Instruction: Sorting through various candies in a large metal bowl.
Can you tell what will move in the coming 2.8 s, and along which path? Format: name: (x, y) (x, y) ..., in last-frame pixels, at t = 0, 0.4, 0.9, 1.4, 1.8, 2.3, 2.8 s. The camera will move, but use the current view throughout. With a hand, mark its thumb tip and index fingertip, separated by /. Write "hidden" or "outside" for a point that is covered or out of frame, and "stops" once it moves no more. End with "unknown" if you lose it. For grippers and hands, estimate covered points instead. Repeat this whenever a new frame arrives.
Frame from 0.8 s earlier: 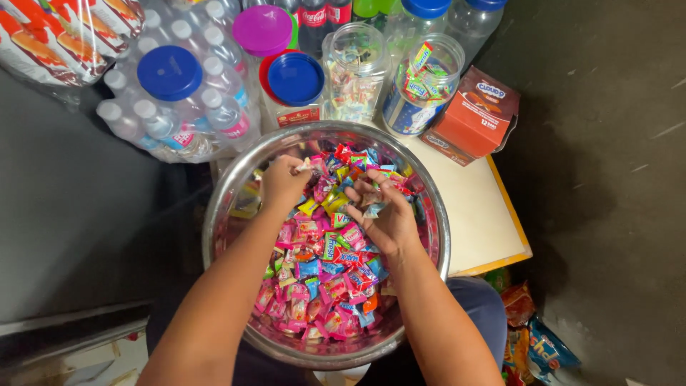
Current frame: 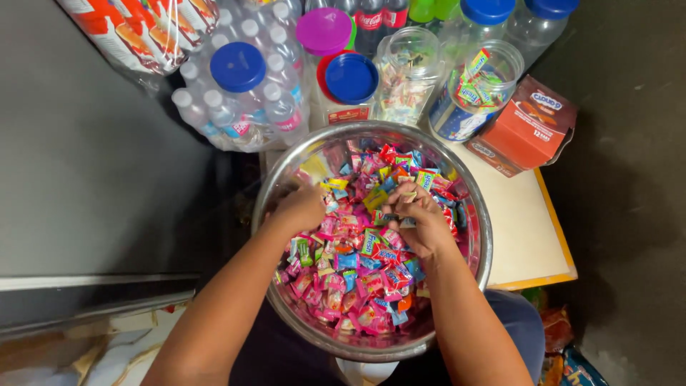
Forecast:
handful of pale wrapped candies: (404, 208) (403, 206) (412, 193) (430, 79) (423, 49) hidden hidden
left hand: (320, 202)/(319, 194) (340, 221)/(337, 211) (393, 193)/(388, 187) (417, 86)/(411, 79) (414, 37)/(413, 31) (359, 124)/(359, 122) (326, 222)/(312, 200)
right hand: (399, 206)/(402, 193) (396, 208)/(399, 192) (441, 198)/(420, 166) (430, 92)/(434, 65) (426, 41)/(440, 18) (411, 125)/(408, 115) (377, 281)/(388, 217)

